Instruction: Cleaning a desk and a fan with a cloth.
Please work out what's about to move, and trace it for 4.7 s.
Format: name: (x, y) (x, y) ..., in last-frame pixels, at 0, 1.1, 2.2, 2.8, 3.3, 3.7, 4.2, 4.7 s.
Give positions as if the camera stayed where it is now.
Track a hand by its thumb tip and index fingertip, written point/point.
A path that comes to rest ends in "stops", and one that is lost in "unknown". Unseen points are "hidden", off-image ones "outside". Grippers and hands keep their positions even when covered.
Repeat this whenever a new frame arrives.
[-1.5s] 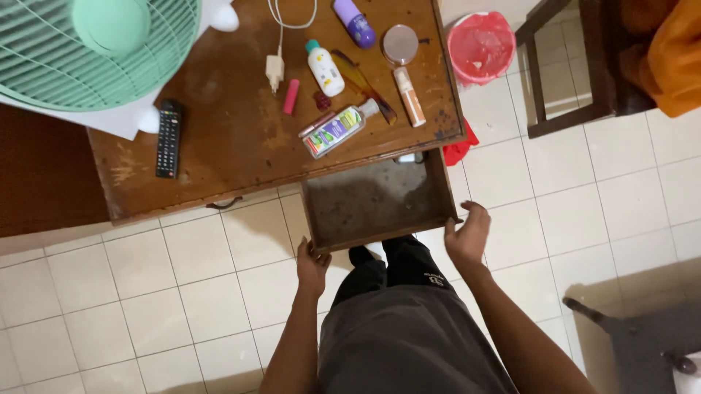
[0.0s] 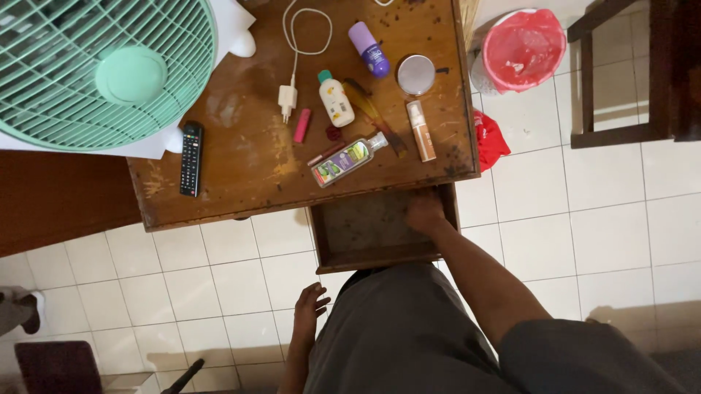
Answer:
clear bottle with purple and green label: (346, 161) (346, 161) (329, 226) (374, 231) (349, 235) (342, 232) (326, 234) (328, 233)
left hand: (316, 288)/(319, 284) (286, 223)/(284, 213) (296, 251)/(302, 241) (294, 254)/(293, 238) (264, 264)/(261, 256) (248, 270)/(245, 265) (248, 272)/(246, 266) (296, 222)/(299, 216)
right hand: (408, 213)/(410, 205) (399, 252)/(409, 238) (351, 242)/(348, 236) (380, 234)/(389, 226) (356, 229)/(372, 219) (341, 221)/(349, 210) (327, 223)/(330, 207) (370, 193)/(374, 188)

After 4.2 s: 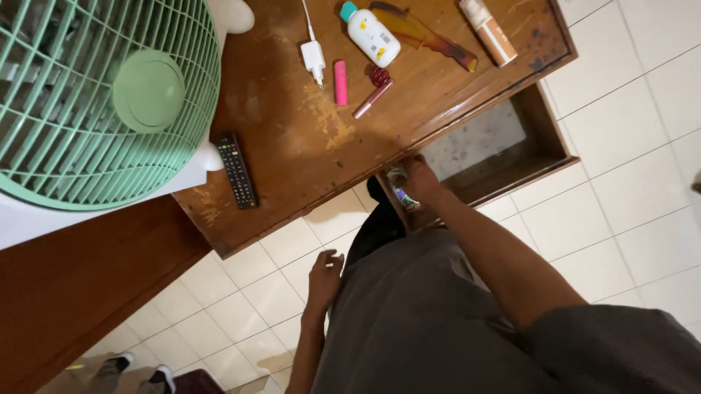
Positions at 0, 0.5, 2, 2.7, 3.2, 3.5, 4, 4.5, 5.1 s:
peach cosmetic tube with white cap: (489, 32) (489, 32) (417, 174) (419, 180) stops
bright pink lip balm tube: (341, 83) (341, 83) (341, 83) (341, 83) (347, 92) (356, 121) (399, 179) (411, 206) (400, 201)
slim rose lip gloss: (372, 98) (372, 98) (372, 98) (372, 98) (372, 98) (371, 119) (419, 179) (477, 160) hidden
left hand: (341, 255)/(334, 251) (380, 184)/(378, 177) (401, 213)/(399, 211) (366, 150)/(363, 140) (368, 124)/(358, 112) (367, 143)/(360, 136) (405, 196)/(405, 189) (411, 223)/(411, 218) (400, 212)/(397, 205)
right hand: (398, 177)/(395, 158) (462, 116)/(465, 106) (425, 191)/(430, 176) (439, 191)/(438, 178) (452, 233)/(456, 220) (453, 246)/(456, 234) (430, 203)/(426, 199) (474, 164)/(474, 169) (438, 178)/(441, 175)

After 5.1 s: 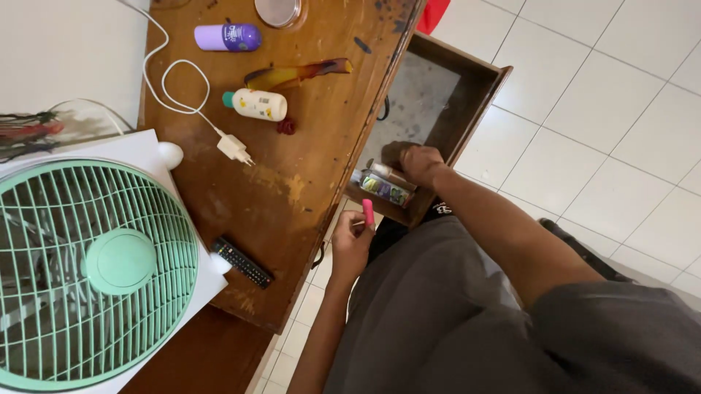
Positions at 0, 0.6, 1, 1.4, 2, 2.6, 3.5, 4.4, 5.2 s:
bright pink lip balm tube: (368, 213) (402, 147) (404, 158) (406, 168) stops
white bottle with teal cap: (256, 104) (256, 104) (256, 104) (254, 106) (245, 135) (338, 229) (405, 141) (411, 151) (399, 165)
left hand: (372, 224)/(366, 220) (386, 185)/(376, 183) (332, 184)/(329, 183) (270, 111)/(239, 89) (258, 148)/(237, 136) (350, 262)/(309, 243) (402, 244)/(386, 237) (406, 247)/(391, 246) (359, 225)/(352, 219)
right hand: (406, 165)/(409, 159) (393, 143)/(398, 139) (406, 154)/(411, 155) (400, 158)/(406, 145) (420, 184)/(419, 174) (342, 239)/(347, 225) (409, 148)/(411, 126) (411, 161)/(418, 137) (328, 70)/(335, 63)

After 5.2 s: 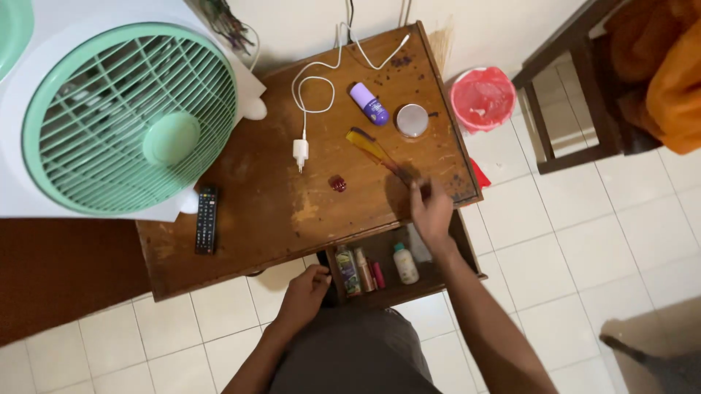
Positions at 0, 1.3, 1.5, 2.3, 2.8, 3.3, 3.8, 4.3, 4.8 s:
purple roll-on deodorant: (369, 104) (400, 248) (407, 277) (409, 255) (403, 263) stops
amber plastic comb: (378, 154) (378, 154) (378, 154) (378, 154) (378, 154) (376, 153) (384, 176) (416, 252) (410, 231)
left hand: (329, 280)/(326, 272) (340, 272)/(341, 266) (345, 286)/(345, 280) (339, 315)/(333, 306) (345, 308)/(339, 303) (328, 305)/(322, 299) (335, 295)/(328, 288) (359, 304)/(356, 298) (348, 288)/(343, 281)
right hand: (412, 183)/(418, 184) (412, 264)/(420, 249) (407, 294)/(417, 263) (413, 269)/(418, 244) (408, 275)/(409, 246) (387, 178)/(397, 167) (402, 203)/(407, 196) (440, 267)/(439, 263) (421, 235)/(421, 231)

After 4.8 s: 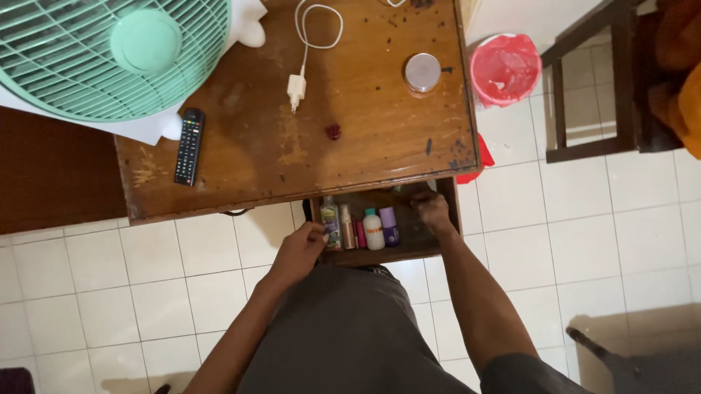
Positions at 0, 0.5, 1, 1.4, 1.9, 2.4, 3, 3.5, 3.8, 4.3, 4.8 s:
round jar with pale pink lid: (422, 72) (422, 72) (422, 72) (418, 83) (412, 168) (417, 223) (417, 221) (417, 229) stops
small dark red hair clip: (333, 132) (333, 132) (333, 132) (333, 132) (333, 132) (333, 132) (333, 132) (333, 132) (333, 132) (341, 148) (395, 222)
left hand: (325, 238)/(322, 231) (323, 237)/(319, 233) (320, 235)/(317, 229) (308, 233)/(305, 227) (330, 241)/(328, 234) (344, 249)/(341, 244) (331, 252)/(328, 245) (309, 160)/(302, 155) (305, 93)/(299, 75) (349, 145)/(349, 138) (350, 180)/(353, 162)
right hand: (411, 201)/(412, 196) (418, 187)/(429, 178) (406, 116)/(427, 80) (400, 110)/(414, 73) (403, 175)/(421, 157) (408, 220)/(413, 210) (413, 223)/(416, 212) (417, 243)/(425, 233) (417, 269)/(425, 262) (386, 252)/(391, 248) (405, 217)/(396, 212)

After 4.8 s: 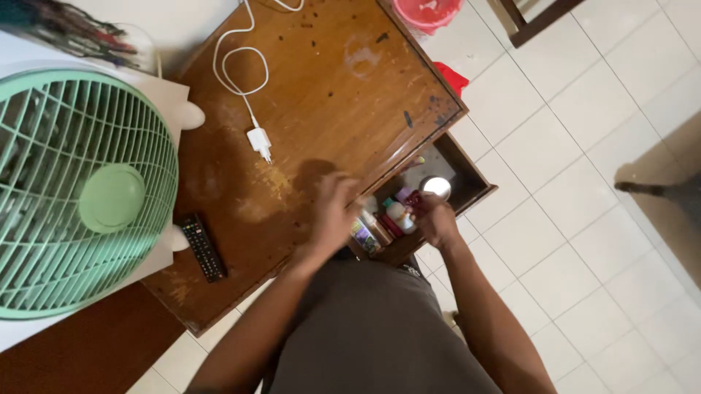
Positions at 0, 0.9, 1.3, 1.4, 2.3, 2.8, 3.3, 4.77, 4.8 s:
small dark red hair clip: (416, 201) (411, 186) (411, 186) (411, 186) (411, 186) (411, 186) (411, 186) hidden hidden
white charger with cable: (259, 141) (288, 159) (338, 239) (360, 263) outside outside outside outside outside
left hand: (361, 199)/(354, 183) (290, 152)/(277, 140) (337, 198)/(354, 201) (363, 221)/(379, 226) (372, 376)/outside outside (268, 359)/(301, 383) (287, 323)/(314, 336) (283, 327)/(309, 338)
right hand: (424, 193)/(413, 193) (424, 206)/(429, 194) (422, 228)/(430, 205) (412, 232)/(431, 190) (481, 260)/(512, 256) (430, 390)/(425, 368) outside (318, 328)/(329, 309) (315, 341)/(318, 322)

